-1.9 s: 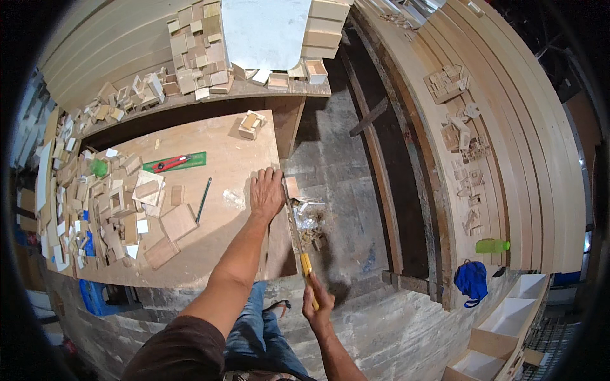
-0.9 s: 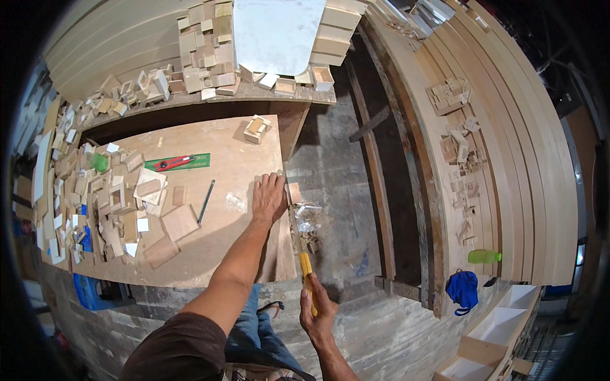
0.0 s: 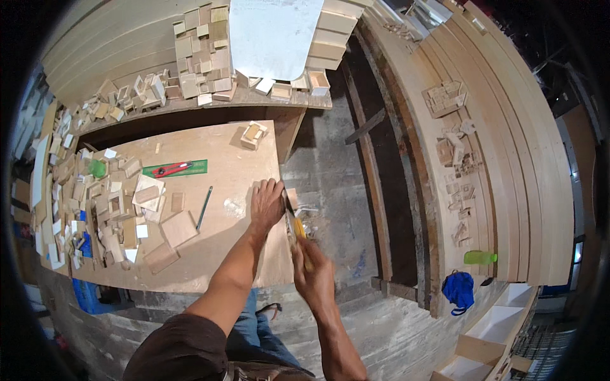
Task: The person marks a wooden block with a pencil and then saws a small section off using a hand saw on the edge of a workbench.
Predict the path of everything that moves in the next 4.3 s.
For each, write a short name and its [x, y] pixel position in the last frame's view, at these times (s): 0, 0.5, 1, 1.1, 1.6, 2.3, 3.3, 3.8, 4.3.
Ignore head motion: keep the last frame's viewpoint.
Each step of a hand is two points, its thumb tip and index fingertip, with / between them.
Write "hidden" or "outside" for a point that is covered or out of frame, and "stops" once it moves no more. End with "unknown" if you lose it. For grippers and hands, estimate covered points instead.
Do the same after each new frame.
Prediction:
hand saw with yellow handle: [295, 217] [291, 210] [292, 209] [294, 220] [292, 215] [299, 250] [299, 253] [295, 244] [288, 226]
right hand: [295, 249]/[299, 239] [294, 235]/[298, 226] [296, 234]/[300, 225] [295, 252]/[299, 240] [295, 246]/[300, 234] [304, 294]/[309, 279] [302, 298]/[306, 283] [297, 291]/[302, 276] [292, 274]/[299, 259]

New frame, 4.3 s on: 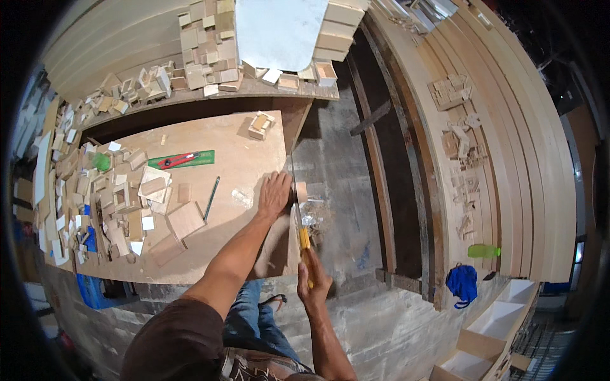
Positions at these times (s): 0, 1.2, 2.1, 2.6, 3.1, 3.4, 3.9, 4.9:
hand saw with yellow handle: [301, 217] [249, 294] [266, 319] [244, 280] [253, 295] [263, 320] [273, 318] [254, 295]
small wooden block: [284, 192] [231, 239] stops
small wooden block end piece: [301, 191] [246, 243] stops
left hand: [288, 190]/[288, 181] [234, 233]/[233, 226] stops
right hand: [304, 266]/[311, 251] [263, 331]/[264, 319] [282, 359]/[288, 347] [262, 319]/[264, 308] [269, 332]/[270, 321] [278, 351]/[279, 342] [288, 359]/[292, 348] [271, 334]/[274, 324]

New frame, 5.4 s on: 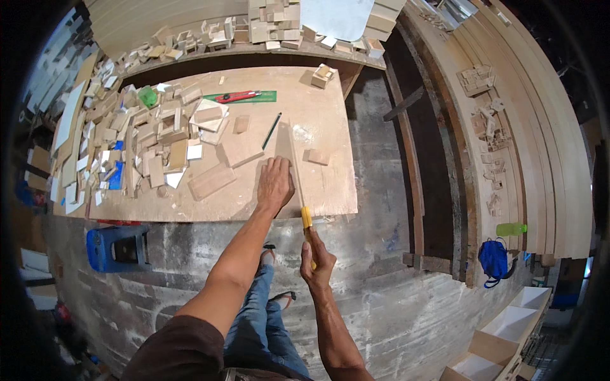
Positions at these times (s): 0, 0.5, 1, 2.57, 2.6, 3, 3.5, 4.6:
hand saw with yellow handle: [300, 192] [381, 268] [356, 206] [316, 136] stops
small wooden block: [281, 176] [288, 164] [298, 153] [272, 141] [273, 144] [263, 175] [257, 179] [245, 185]
small wooden block end piece: [316, 157] [316, 157] [310, 150] [285, 153] [285, 156] [284, 184] [292, 181] [265, 180]
left hand: [288, 173]/[288, 166] [306, 161]/[298, 151] [311, 157]/[305, 143] [280, 152]/[282, 147] [280, 156]/[282, 150] [269, 189]/[259, 183] [259, 199]/[246, 174] [247, 201]/[249, 177]
right hand: [307, 243]/[314, 226] [377, 316]/[388, 301] [345, 272]/[356, 253] [280, 173]/[280, 134] [280, 176]/[281, 138] [282, 202]/[287, 161] [308, 196]/[313, 174] [281, 191]/[275, 179]

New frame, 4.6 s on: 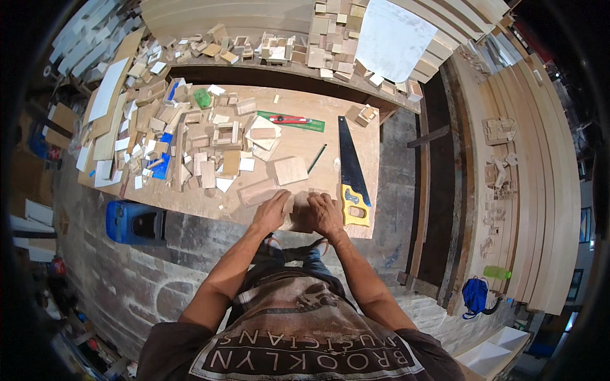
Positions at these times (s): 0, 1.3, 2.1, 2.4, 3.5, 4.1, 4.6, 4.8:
small wooden block end piece: [303, 200] [315, 193] stops
left hand: [283, 213]/[288, 193] [243, 206]/[239, 206] [191, 200]/[191, 202] [182, 169]/[179, 173] [164, 169]/[162, 164] [151, 163]/[150, 155] [155, 153]/[153, 152] [155, 149]/[151, 149]
right hand: [313, 210]/[309, 199] [329, 210]/[325, 185] [324, 208]/[327, 180] [330, 204]/[339, 179] [199, 152]/[202, 152] [214, 152]/[221, 148] [228, 161]/[234, 160] [225, 163]/[230, 161]

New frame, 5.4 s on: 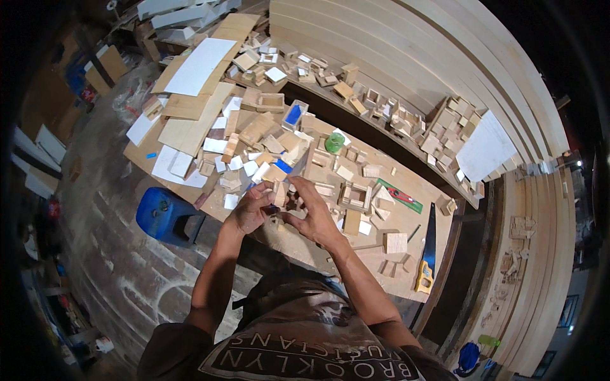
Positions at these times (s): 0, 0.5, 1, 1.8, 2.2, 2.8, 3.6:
small wooden block end piece: [408, 264] [408, 264] [408, 264] hidden hidden hidden [385, 265]
thin pale wood strip: [279, 193] [335, 220] [390, 244] [404, 249] [407, 257] [417, 240] [405, 245]
left hand: [271, 194]/[278, 186] [329, 222]/[332, 212] [394, 242]/[392, 232] [405, 252]/[409, 242] [403, 256]/[400, 251] [374, 267]/[372, 256] [373, 275]/[372, 258]
right hand: [289, 212]/[290, 180] [336, 255]/[343, 223] [447, 317]/[441, 314] [477, 343]/[471, 344] [405, 267]/[414, 250] [404, 254]/[410, 241] [382, 268]/[381, 259]

